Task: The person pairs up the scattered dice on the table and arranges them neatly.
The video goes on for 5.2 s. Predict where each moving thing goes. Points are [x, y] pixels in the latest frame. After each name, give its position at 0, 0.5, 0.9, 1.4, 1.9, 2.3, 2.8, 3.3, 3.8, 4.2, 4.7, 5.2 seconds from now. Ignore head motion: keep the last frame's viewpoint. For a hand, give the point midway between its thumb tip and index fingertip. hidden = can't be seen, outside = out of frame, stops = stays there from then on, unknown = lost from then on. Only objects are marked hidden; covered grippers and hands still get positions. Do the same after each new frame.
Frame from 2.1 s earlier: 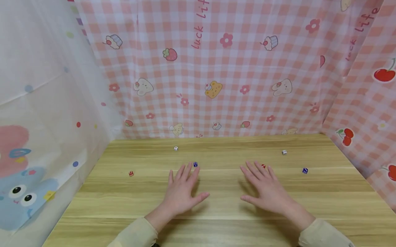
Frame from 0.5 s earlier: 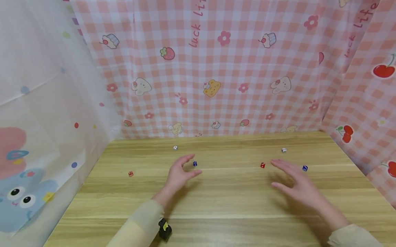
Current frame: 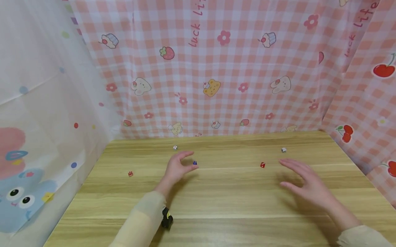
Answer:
blue die: [195, 163] [195, 163] [195, 163] [195, 163] [195, 163] [195, 163] [201, 168] [208, 176] [212, 182] [215, 186] [218, 192] [220, 200]
left hand: [195, 157] [192, 156] [193, 158] [194, 160] [194, 162] [194, 162] [200, 167] [207, 173] [211, 179] [214, 184] [216, 189] [218, 196]
right hand: [276, 171] [287, 169] [292, 169] [298, 169] [304, 169] [307, 168] [307, 168] [308, 167] [310, 164] [310, 162] [310, 163] [306, 165]

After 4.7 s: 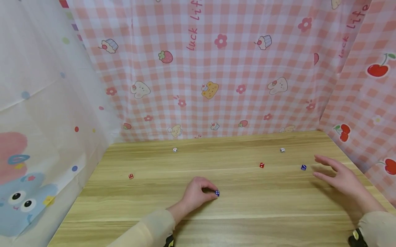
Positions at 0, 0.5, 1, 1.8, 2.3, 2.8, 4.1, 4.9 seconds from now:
blue die: [217, 193] [219, 200] [219, 203] [219, 207] stops
blue die: [304, 167] [304, 167] [304, 167] [304, 167] [304, 167] [304, 167] [302, 170] [281, 180]
left hand: [216, 190] [218, 197] [218, 200] [218, 204] stops
right hand: [309, 162] [305, 164] [302, 166] [299, 164] [297, 164] [297, 165] [295, 169] [275, 179]

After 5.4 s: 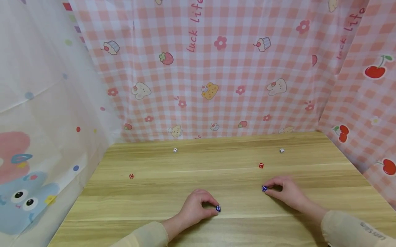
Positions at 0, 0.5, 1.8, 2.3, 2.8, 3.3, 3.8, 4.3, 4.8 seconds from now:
blue die: [264, 189] [253, 194] [229, 205] [225, 208] stops
right hand: [260, 186] [249, 192] [226, 203] [222, 205] stops

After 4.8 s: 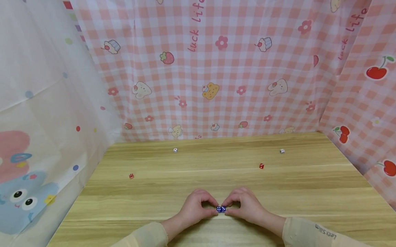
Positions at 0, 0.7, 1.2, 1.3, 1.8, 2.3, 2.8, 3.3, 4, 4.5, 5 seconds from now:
red die: [131, 176] [131, 176] [131, 176] [131, 176] [131, 176] [131, 176] [131, 176] [131, 176] [131, 175] [131, 175] [139, 174]
left hand: [216, 205] [200, 191] [177, 178] [171, 176] [147, 168] [128, 166] [127, 168] [134, 172] [134, 173] [134, 174] [141, 173]

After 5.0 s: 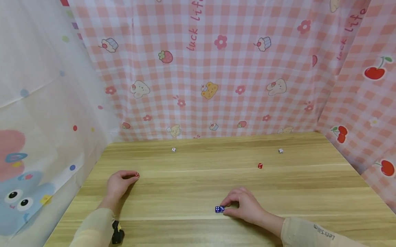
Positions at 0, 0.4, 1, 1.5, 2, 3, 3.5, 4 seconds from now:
red die: [137, 174] [147, 175] [159, 176] [176, 180] [189, 184] [209, 192] [214, 195] [216, 196]
left hand: [139, 173] [149, 173] [161, 175] [177, 178] [189, 182] [208, 189] [213, 192] [215, 193]

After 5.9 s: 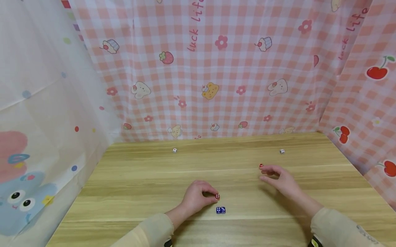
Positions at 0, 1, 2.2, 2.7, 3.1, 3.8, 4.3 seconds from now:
red die: [261, 165] [261, 165] [262, 166] [257, 169] [250, 176] [237, 186] [229, 193]
right hand: [256, 171] [260, 163] [258, 164] [254, 168] [246, 174] [233, 184] [226, 189]

